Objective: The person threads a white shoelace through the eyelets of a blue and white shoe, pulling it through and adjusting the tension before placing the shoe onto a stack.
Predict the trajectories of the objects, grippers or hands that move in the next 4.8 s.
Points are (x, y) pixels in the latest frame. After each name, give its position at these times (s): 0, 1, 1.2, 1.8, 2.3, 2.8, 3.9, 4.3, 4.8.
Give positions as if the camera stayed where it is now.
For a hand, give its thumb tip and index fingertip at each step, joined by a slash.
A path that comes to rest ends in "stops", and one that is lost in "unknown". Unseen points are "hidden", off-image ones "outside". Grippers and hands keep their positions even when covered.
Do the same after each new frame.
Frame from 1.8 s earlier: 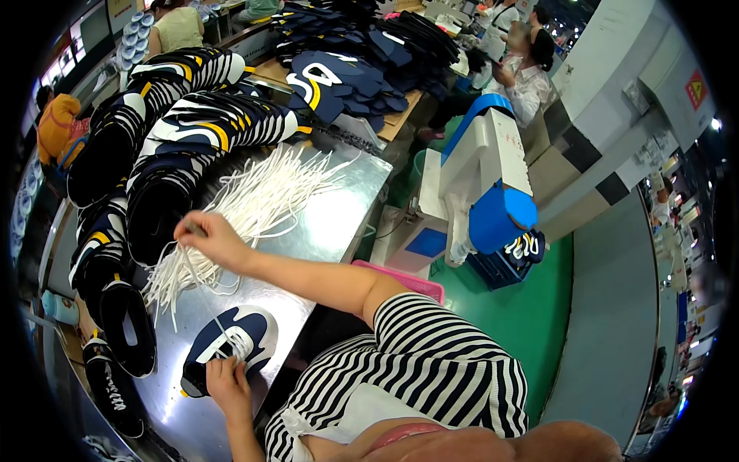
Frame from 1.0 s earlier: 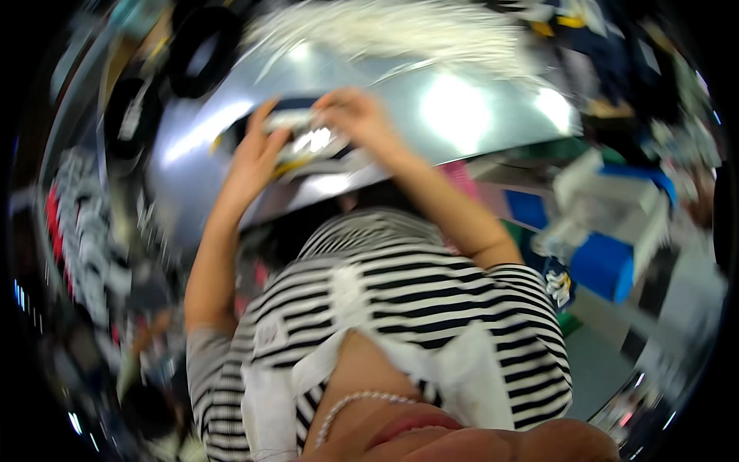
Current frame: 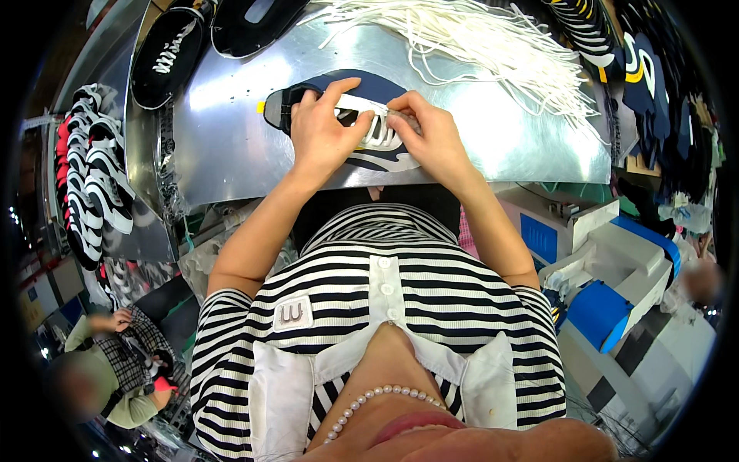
blue and white shoe upper: (352, 118) (333, 107) (334, 109) (345, 115) (346, 114) (356, 107) (369, 97) stops
white shoelace: (381, 127) (337, 119) (351, 114) (348, 114) (344, 111) hidden (374, 94) stops
left hand: (367, 116)/(356, 82) (325, 99)/(321, 69) (327, 98)/(325, 66) (334, 118)/(339, 76) (340, 110)/(340, 81) (322, 79)/(327, 65) (342, 112)/(342, 107) stops
right hand: (392, 118)/(394, 110) (365, 103)/(374, 72) (370, 86)/(375, 68) (369, 91)/(369, 82) (352, 112)/(350, 101) (344, 126)/(346, 119) (366, 124)/(376, 124) (360, 123)/(372, 122) (361, 125)/(369, 123)

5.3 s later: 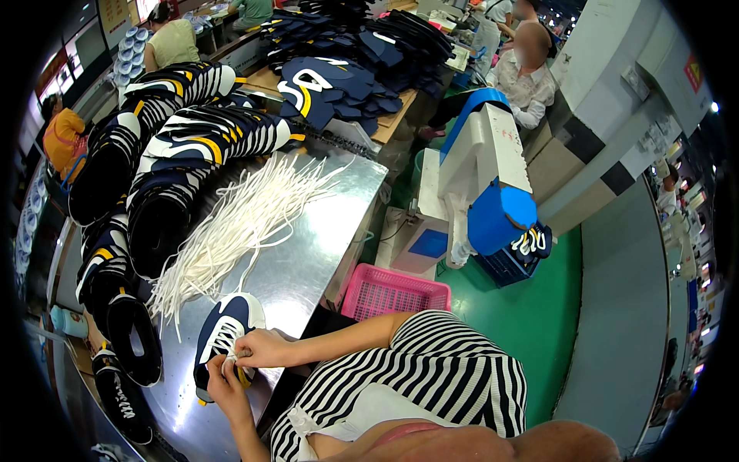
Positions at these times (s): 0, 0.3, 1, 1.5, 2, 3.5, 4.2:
blue and white shoe upper: (227, 343) (223, 346) (212, 364) (211, 365) (211, 364) (221, 366) (222, 366)
white shoelace: (225, 340) (223, 343) (212, 355) (215, 353) (214, 354) (226, 354) (226, 355)
small metal lacing awl: hidden hidden (240, 333) (253, 338) hidden (230, 322) (235, 317)
left hand: (225, 363)/(224, 360) (224, 367)/(221, 362) (230, 355)/(228, 352) (239, 354)/(227, 352) (250, 361)/(239, 353) (232, 360)/(214, 344) (232, 359)/(215, 343)
right hand: (239, 362)/(245, 355) (243, 374)/(247, 375) (232, 348)/(235, 347) (249, 349)/(250, 340) (245, 350)/(249, 344) (230, 337)/(230, 331) (231, 329)/(234, 326)

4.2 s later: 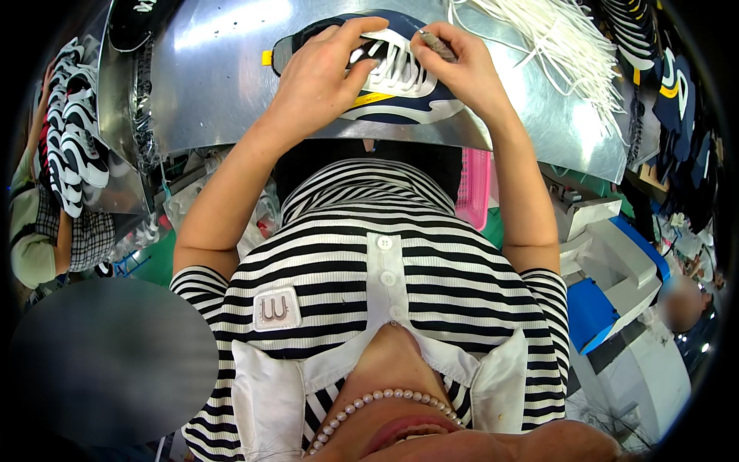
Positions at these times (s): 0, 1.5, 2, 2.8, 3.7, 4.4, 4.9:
blue and white shoe upper: (372, 67) (389, 71) (350, 36) outside outside stops
white shoelace: (396, 66) (386, 81) (405, 70) outside outside stops
blue and white shoe upper: outside outside outside outside (253, 67) (285, 72) (302, 48)
white shoelace: hidden hidden hidden hidden outside (333, 114) (352, 104)
small metal lacing awl: (436, 45) (432, 28) (452, 43) (480, 69) hidden hidden hidden
left hand: (365, 63)/(374, 28) (341, 61)/(362, 26) (308, 94)/(298, 45) outside (343, 110)/(345, 85) (277, 51)/(270, 57) (307, 10)/(332, 18)
right hand: (416, 46)/(417, 46) (404, 30)/(419, 22) (404, 25)/(394, 33) (458, 62)/(462, 59) unknown

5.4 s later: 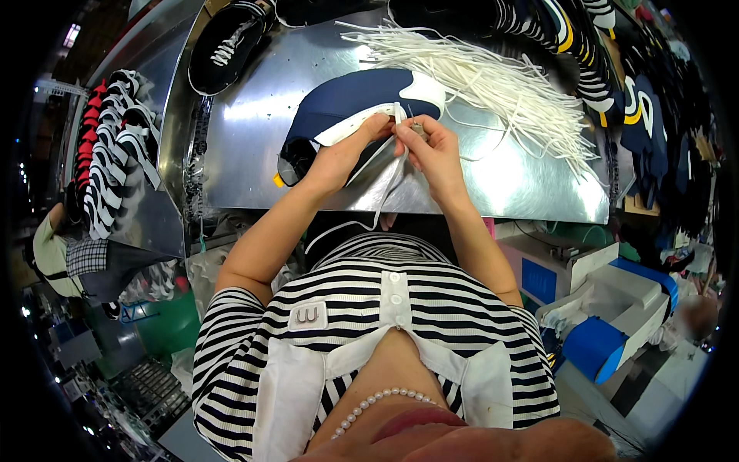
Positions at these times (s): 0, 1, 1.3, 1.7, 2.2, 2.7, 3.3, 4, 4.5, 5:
blue and white shoe upper: (352, 121) (352, 134) (379, 151) (357, 137) (360, 137) (358, 96) (365, 83) (373, 153) (360, 146) (355, 148)
white shoelace: (390, 179) (380, 182) (375, 179) (369, 175) (368, 174) (364, 153) (369, 153) (372, 157) (401, 136) (400, 139)
small metal lacing awl: (418, 129) hidden hidden hidden hidden hidden hidden hidden (431, 119) hidden
left hand: (378, 117)/(390, 119) (382, 134)/(386, 131) (398, 154)/(400, 131) (351, 125)/(364, 129) (348, 157)/(353, 147) (351, 131)/(356, 119) (339, 112)/(344, 97) (342, 165)/(348, 151) (385, 154)/(379, 148) (393, 148)/(379, 145)
right hand: (399, 128)/(394, 132) (403, 143)/(404, 137) (391, 149)/(395, 129) (412, 132)/(423, 119) (402, 114)/(411, 105) (366, 127)/(366, 137) (361, 148)/(368, 159) (389, 156)/(386, 147) (405, 119)/(403, 109) (411, 157)/(414, 152)

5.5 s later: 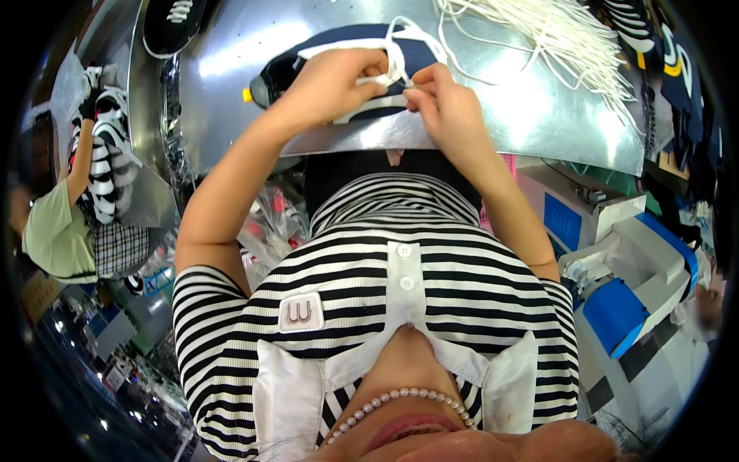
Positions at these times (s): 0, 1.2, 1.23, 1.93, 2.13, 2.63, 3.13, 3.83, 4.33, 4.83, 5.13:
blue and white shoe upper: (352, 69) (344, 57) (344, 55) (358, 69) (357, 74) (349, 64) (335, 68) (338, 57) (340, 64) (354, 58) (356, 54)
white shoelace: (398, 55) (366, 118) (367, 116) (371, 117) (371, 122) (367, 81) (383, 113) (388, 115) (367, 78) (261, 43) (385, 65)
small metal lacing awl: hidden hidden hidden hidden hidden hidden (455, 52) (459, 49) (458, 54) (469, 51) (482, 54)
left hand: (387, 87)/(381, 75) (345, 91)/(352, 80) (342, 90)/(349, 80) (340, 71)/(341, 69) (342, 79)/(342, 79) (323, 59)/(323, 51) (349, 67)/(351, 60) (378, 62)/(379, 56) (254, 50)/(251, 46) (144, 59)/(141, 50) (357, 25)/(356, 18)
right hand: (408, 93)/(417, 84) (401, 71)/(427, 32) (399, 70)/(426, 29) (394, 63)/(412, 39) (393, 64)/(408, 42) (394, 72)/(408, 52) (420, 52)/(432, 31) (423, 48)/(440, 29) (429, 50)/(436, 41) (443, 52)/(446, 44) (446, 50)/(455, 37)

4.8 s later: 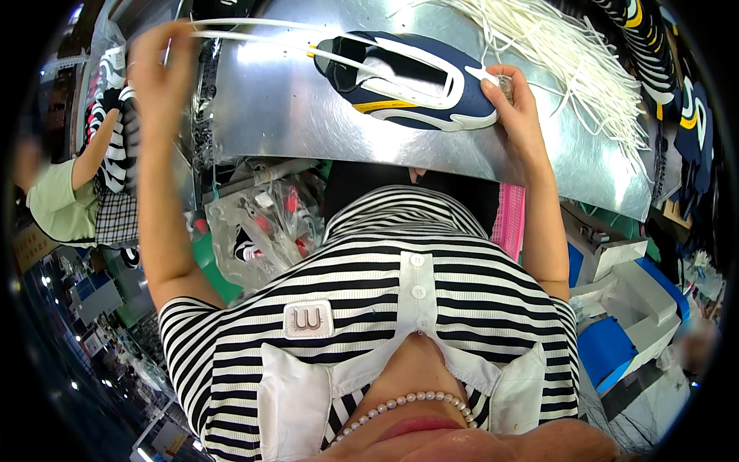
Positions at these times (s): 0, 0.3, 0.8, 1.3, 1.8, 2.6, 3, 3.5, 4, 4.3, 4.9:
blue and white shoe upper: (410, 81) (419, 80) (381, 82) (377, 85) (386, 84) (384, 95) (364, 96) (364, 94) (374, 91) (373, 88) (376, 99)
white shoelace: (312, 44) (443, 96) (436, 90) (418, 99) (424, 104) (423, 116) (310, 64) (412, 104) (411, 96) (405, 91) (415, 139)
small metal lacing awl: (505, 88) (518, 94) (457, 75) (438, 87) hidden hidden hidden hidden hidden hidden (412, 106)
left hand: (191, 34)/(188, 24) (424, 53)/(424, 45) (388, 69)/(374, 83) (410, 88)/(406, 88) (411, 93)/(410, 90) (412, 88)/(394, 81) (75, 147)/(96, 73) (381, 116)/(370, 108) (386, 116)/(373, 103) (389, 120)/(383, 107) (382, 135)/(379, 129)
right hand: (482, 85)/(484, 77) (487, 85)/(495, 73) (428, 75)/(436, 59) (416, 94)/(434, 65) (430, 96)/(434, 86) (423, 60)/(419, 51) (421, 51)/(423, 43) (428, 84)/(424, 69) (408, 126)/(414, 117) (395, 112)/(406, 103) (404, 114)/(403, 106)

